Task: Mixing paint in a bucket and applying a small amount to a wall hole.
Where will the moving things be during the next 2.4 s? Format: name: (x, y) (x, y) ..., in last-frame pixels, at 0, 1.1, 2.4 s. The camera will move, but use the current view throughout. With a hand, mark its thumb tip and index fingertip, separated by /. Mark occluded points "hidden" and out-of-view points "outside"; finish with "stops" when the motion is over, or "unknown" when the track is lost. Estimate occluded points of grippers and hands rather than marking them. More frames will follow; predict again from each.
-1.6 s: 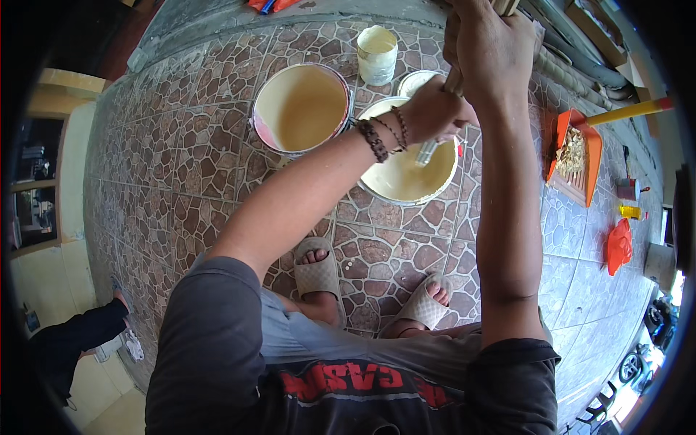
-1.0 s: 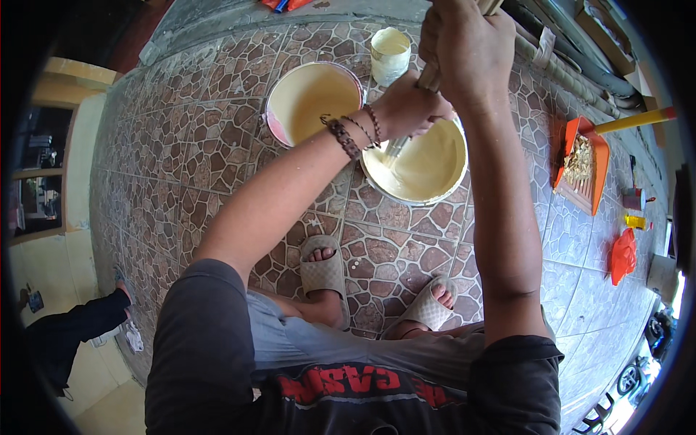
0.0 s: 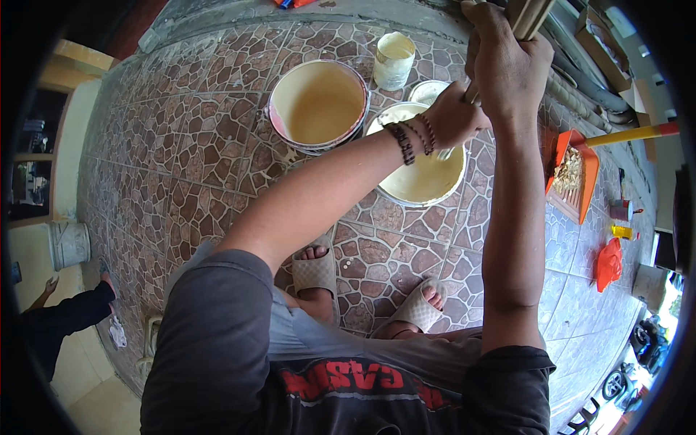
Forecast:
long wooden stirring stick: (473, 94) (475, 99) (460, 84)
left hand: (491, 121)/(481, 120) (486, 124)/(473, 135) (470, 120)/(454, 121)

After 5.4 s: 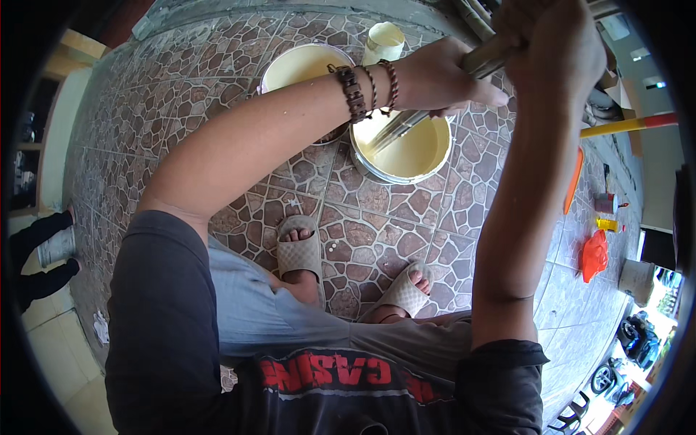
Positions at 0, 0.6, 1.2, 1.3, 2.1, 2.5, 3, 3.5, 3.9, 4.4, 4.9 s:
long wooden stirring stick: (482, 61) (445, 68) (499, 100) (495, 112) (477, 84) (491, 112) (511, 124) (513, 120) (488, 94) (491, 113) (505, 122)
left hand: (503, 105)/(477, 106) (466, 109)/(455, 106) (477, 135)/(465, 140) (474, 149)/(460, 153) (456, 110)/(450, 110) (460, 144)/(456, 146) (483, 152)/(481, 152) (486, 144)/(480, 142) (461, 118)/(455, 113) (459, 148)/(451, 146) (474, 156)/(461, 156)

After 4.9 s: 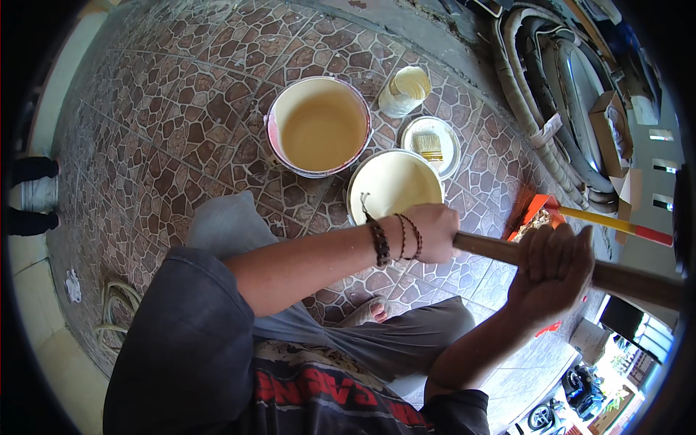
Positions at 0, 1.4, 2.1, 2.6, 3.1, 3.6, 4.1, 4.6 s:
long wooden stirring stick: (489, 248) (481, 237) (482, 220) (485, 232) (493, 252) (504, 244) (498, 222) (486, 215)
left hand: (453, 247)/(442, 242) (436, 234)/(432, 224) (439, 217)/(429, 205) (440, 231)/(431, 222) (451, 242)/(445, 233) (459, 229)/(458, 224) (459, 201)/(451, 200) (441, 205)/(432, 197)
right hand: (592, 237)/(564, 271) (587, 228)/(559, 259) (582, 228)/(558, 249) (584, 229)/(564, 241) (587, 245)/(564, 267) (593, 253)/(569, 267) (587, 249)/(568, 252) (581, 231)/(564, 234)

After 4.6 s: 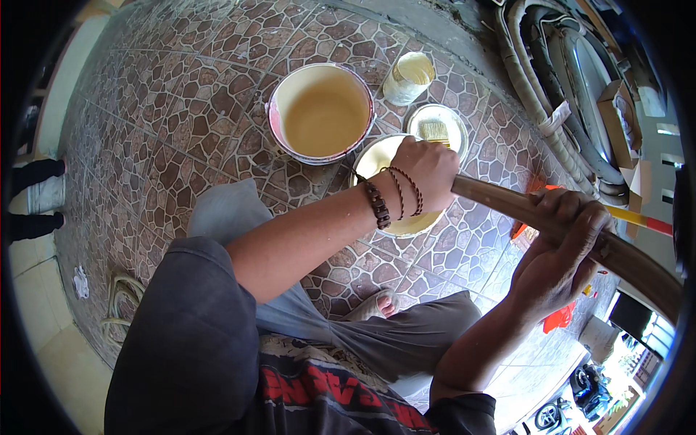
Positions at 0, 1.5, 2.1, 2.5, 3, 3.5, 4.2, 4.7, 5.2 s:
long wooden stirring stick: (496, 198) (518, 226) (518, 229) (496, 185) (496, 186) (497, 201) (497, 182) (488, 196) (503, 212)
left hand: (449, 191)/(439, 182) (468, 206)/(467, 201) (466, 213)/(467, 208) (452, 193)/(438, 174) (454, 211)/(430, 187) (455, 216)/(436, 197) (457, 201)/(436, 175) (435, 220)/(420, 193) (460, 233)/(437, 206)
right hand: (598, 212)/(579, 216) (606, 240)/(583, 236) (609, 234)/(589, 231) (593, 195)/(572, 188) (586, 180)/(570, 175) (593, 186)/(573, 177) (599, 180)/(577, 175) (587, 181)/(565, 168) (591, 186)/(567, 185)

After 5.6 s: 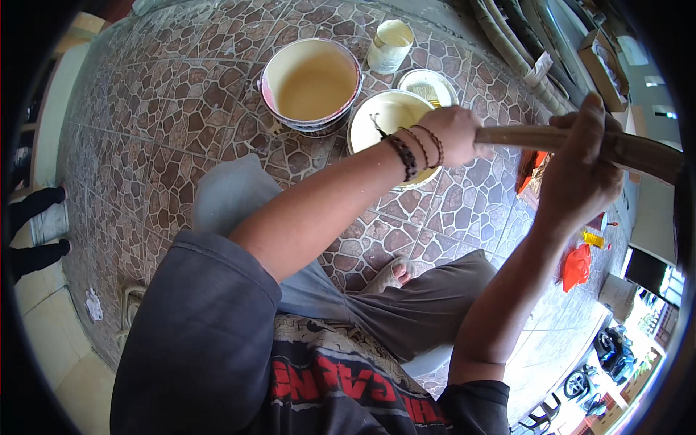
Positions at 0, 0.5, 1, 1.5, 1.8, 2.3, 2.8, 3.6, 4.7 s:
long wooden stirring stick: (517, 136) (505, 114) (500, 113) (490, 104) (517, 145) (522, 136) (465, 57) outside (290, 7)
left hand: (488, 152)/(466, 141) (479, 144)/(451, 121) (475, 146)/(444, 127) (459, 145)/(427, 122) (488, 179)/(461, 160) (496, 166)/(465, 147) (481, 97)/(443, 89) outside outside
right hand: (592, 97)/(569, 108) (581, 81)/(567, 86) (573, 78)/(554, 84) (564, 63)/(543, 71) (584, 92)/(574, 102) (588, 96)/(574, 103) unknown

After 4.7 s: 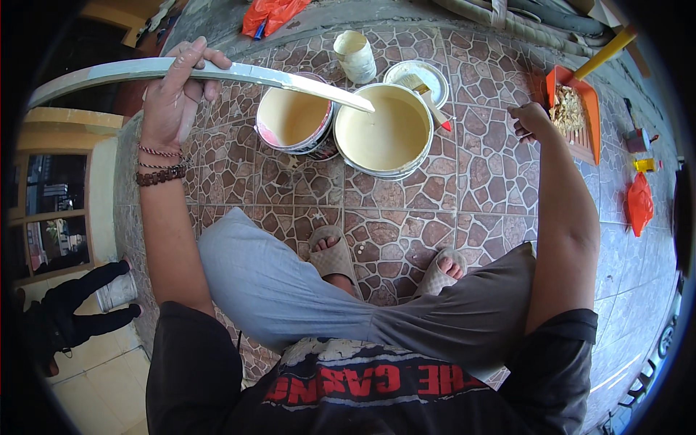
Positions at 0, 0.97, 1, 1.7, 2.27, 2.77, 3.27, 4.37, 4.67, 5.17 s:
long wooden stirring stick: (207, 70) (204, 83) (206, 83) (312, 26) (386, 6) (411, 22) (320, 9) (262, 42) (262, 56) (270, 48)
paint bucket with pink-stained rim: (296, 119) (296, 119) (296, 119) (296, 119) (298, 114) (295, 101) (285, 97) (302, 108) stops
left hand: (193, 46)/(196, 65) (203, 59)/(218, 67) (207, 58)/(222, 67) (343, 56)/(321, 29) (276, 132)/(271, 133) (272, 110)/(263, 104) (269, 104)/(255, 96) (285, 127)/(280, 127) (283, 128)/(278, 126) (284, 131)/(275, 132)
right hand: (506, 107)/(514, 119) (485, 69)/(494, 80) (476, 60)/(486, 71) outside outside unknown

